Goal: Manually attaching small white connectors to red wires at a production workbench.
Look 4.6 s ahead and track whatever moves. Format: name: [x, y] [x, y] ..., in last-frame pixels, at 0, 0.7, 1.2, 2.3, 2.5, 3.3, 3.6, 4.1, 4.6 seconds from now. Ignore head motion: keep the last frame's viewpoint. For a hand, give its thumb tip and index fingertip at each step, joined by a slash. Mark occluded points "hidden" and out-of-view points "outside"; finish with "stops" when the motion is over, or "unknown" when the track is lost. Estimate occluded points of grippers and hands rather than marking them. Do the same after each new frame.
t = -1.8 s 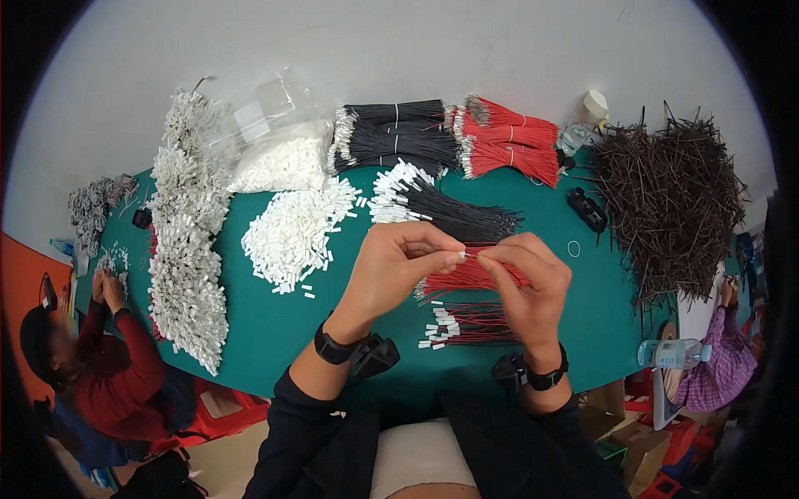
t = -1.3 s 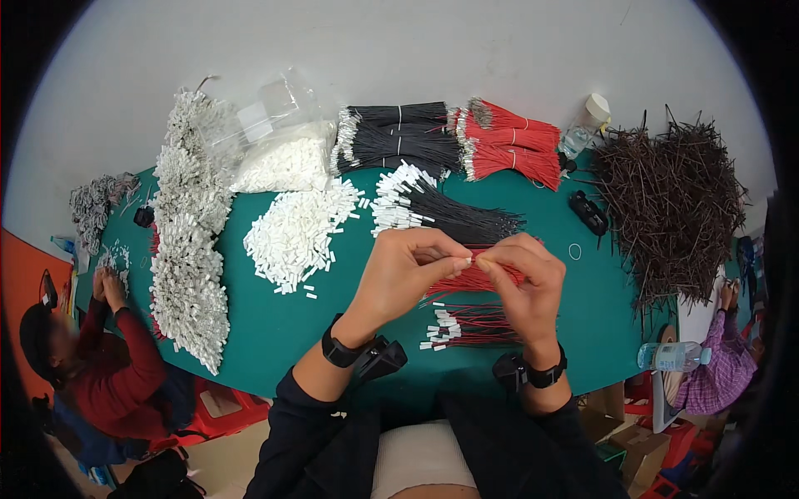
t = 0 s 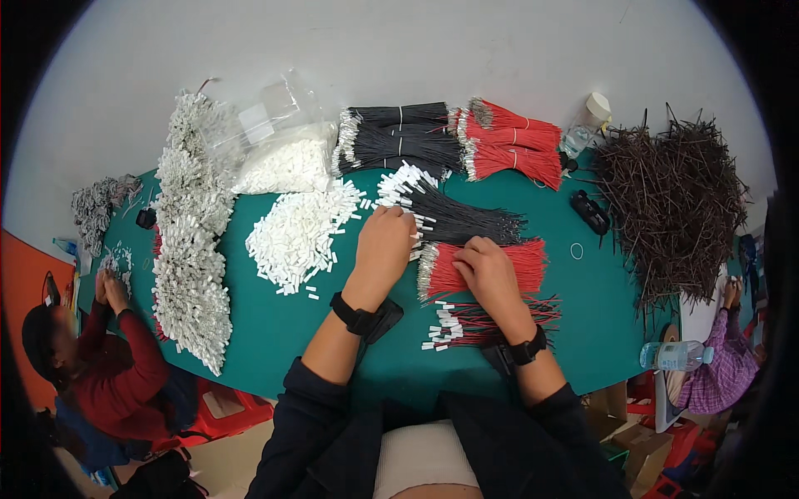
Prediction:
white connector with black wire: hidden [442, 237] [458, 254] [463, 259] stops
left hand: [411, 237]/[409, 232] [435, 235]/[442, 228] [451, 251]/[460, 244] [456, 259]/[463, 250] [457, 261]/[463, 253] stops
right hand: [456, 262]/[460, 258] [487, 269]/[490, 262] [491, 262]/[498, 254] [484, 265]/[488, 256] stops

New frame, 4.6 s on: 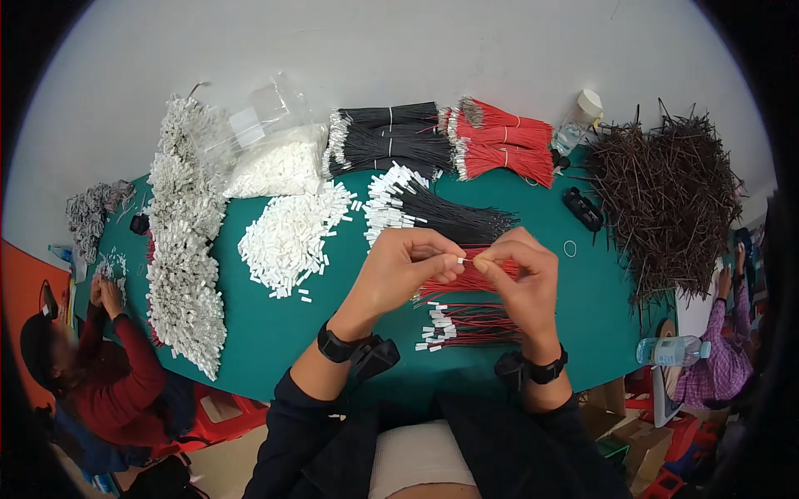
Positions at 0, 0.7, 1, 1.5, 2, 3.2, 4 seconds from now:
white connector with black wire: [461, 261] [461, 261] [454, 290] hidden hidden hidden hidden
red wire: [487, 263] [485, 265] [489, 297] hidden hidden hidden hidden
white connector with black wire: hidden hidden hidden hidden [398, 185] [449, 257] [451, 261]
left hand: [454, 258]/[460, 254] [457, 261]/[460, 256] [437, 252]/[436, 240] [396, 205]/[397, 198] [398, 203]/[398, 201] [445, 259]/[447, 251] [448, 267]/[449, 256]
right hand: [478, 261]/[483, 257] [473, 274]/[473, 266] [475, 299]/[480, 293] [453, 267]/[457, 262] [452, 261]/[453, 259] [483, 265]/[487, 254] [477, 264]/[483, 257]

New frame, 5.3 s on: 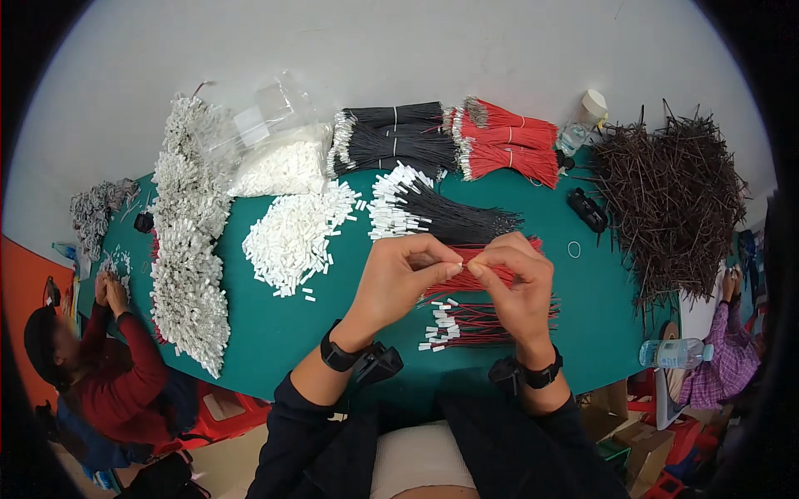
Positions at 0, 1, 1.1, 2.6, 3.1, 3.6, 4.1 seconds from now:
white connector with black wire: [462, 264] [452, 300] stops
white connector with black wire: hidden [403, 230] [405, 231] [420, 226] [424, 231] [445, 253] [448, 255]
left hand: [456, 268]/[457, 259] [402, 235]/[403, 226] [405, 235]/[406, 226] [410, 225]/[420, 218] [418, 233]/[423, 225] [440, 254]/[444, 245] [444, 259]/[448, 246]
right hand: [472, 267]/[477, 261] [473, 297]/[477, 289] [471, 292]/[475, 284] [452, 266]/[454, 261] [459, 261]/[460, 255] [475, 264]/[477, 255] [483, 260]/[487, 250]

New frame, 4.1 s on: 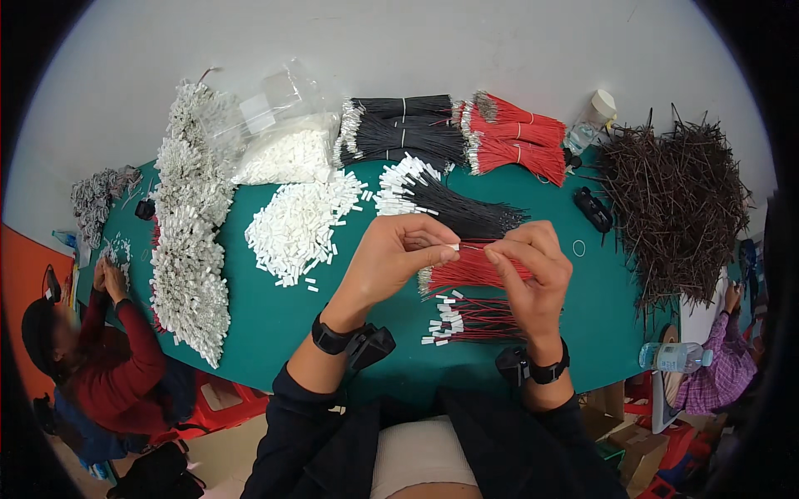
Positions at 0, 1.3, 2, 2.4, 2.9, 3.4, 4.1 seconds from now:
white connector with black wire: [454, 248] [461, 254] [449, 292] stops
white connector with black wire: hidden hidden hidden hidden [407, 230] [414, 221] [444, 236]
left hand: [452, 252]/[455, 239] [459, 257]/[458, 252] [410, 240]/[413, 231] [416, 235]/[417, 228] [399, 237]/[402, 225] [407, 223]/[406, 216] [439, 234]/[455, 229]
right hand: [491, 254]/[496, 244] [474, 258]/[478, 251] [474, 279]/[477, 275] [455, 261]/[457, 258] [459, 258]/[461, 254] [467, 250]/[466, 246] [486, 249]/[488, 238]

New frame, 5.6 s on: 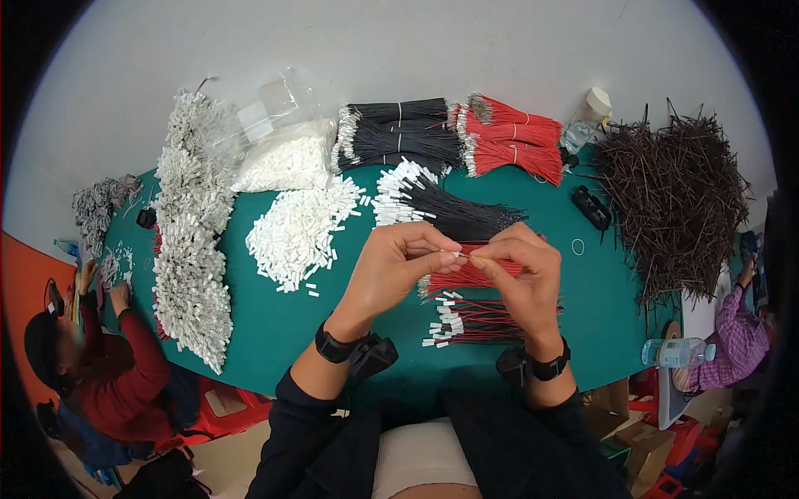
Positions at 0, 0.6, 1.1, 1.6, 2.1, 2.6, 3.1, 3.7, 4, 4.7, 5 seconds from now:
white connector with black wire: [456, 254] [460, 257] [461, 260] [461, 255] [469, 282] hidden hidden hidden hidden hidden hidden
red wire: [486, 258] [485, 260] [486, 264] [489, 259] [506, 285] hidden hidden hidden hidden hidden hidden
white connector with black wire: hidden hidden hidden hidden hidden [409, 173] [429, 211] [448, 241] [457, 254] [460, 256] [464, 259]
red wire: hidden hidden hidden hidden hidden hidden hidden [497, 262] [500, 258] [508, 260] [513, 256]
left hand: [451, 253]/[456, 248] [454, 258]/[459, 252] [455, 257]/[460, 254] [457, 253]/[462, 250] [451, 270]/[446, 264] [404, 181]/[409, 172] [424, 212]/[422, 207] [444, 242]/[449, 237] [453, 256]/[459, 250] [455, 259]/[463, 253] [460, 263]/[467, 254]
right hand: [476, 260]/[480, 252] [474, 262]/[477, 254] [476, 264]/[478, 256] [477, 260]/[479, 253] [485, 282]/[486, 277] [478, 287]/[480, 279] [457, 256]/[459, 252] [488, 266]/[489, 254] [491, 260]/[492, 247] [492, 264]/[492, 254] [484, 264]/[484, 254]

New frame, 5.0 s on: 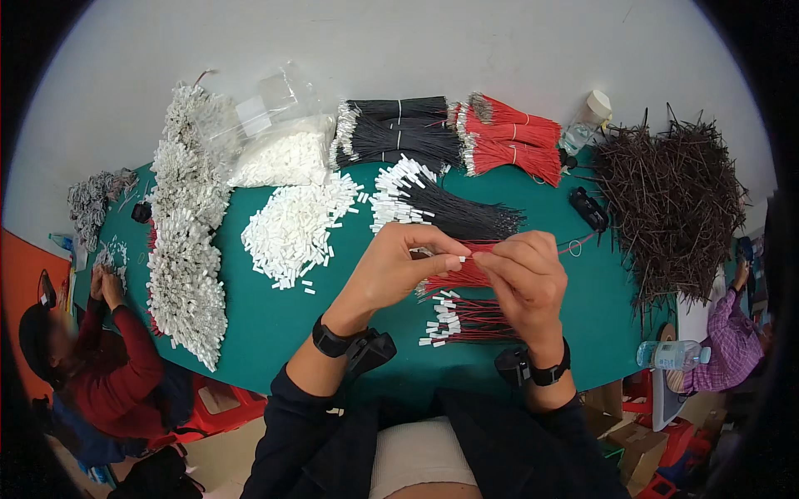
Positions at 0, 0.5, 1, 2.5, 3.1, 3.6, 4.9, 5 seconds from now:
white connector with black wire: [462, 258] [466, 262] [454, 302] hidden hidden hidden hidden hidden
red wire: [512, 256] [513, 261] [497, 304] hidden hidden hidden hidden hidden
white connector with black wire: hidden hidden hidden [447, 248] [453, 256] [453, 257] [463, 271] [465, 279]
red wire: hidden hidden hidden [499, 261] [507, 262] [520, 261] [530, 274] [532, 283]
left hand: [458, 263]/[465, 253] [463, 265]/[469, 257] [408, 171]/[416, 157] [444, 250]/[445, 243] [449, 260]/[452, 252] [449, 260]/[454, 253] [455, 267]/[460, 260] [434, 237]/[438, 223]
right hand: [482, 264]/[482, 253] [480, 267]/[481, 258] [470, 298]/[475, 292] [482, 262]/[485, 253] [488, 264]/[492, 254] [489, 267]/[492, 258] [480, 278]/[482, 270] [481, 285]/[485, 280]

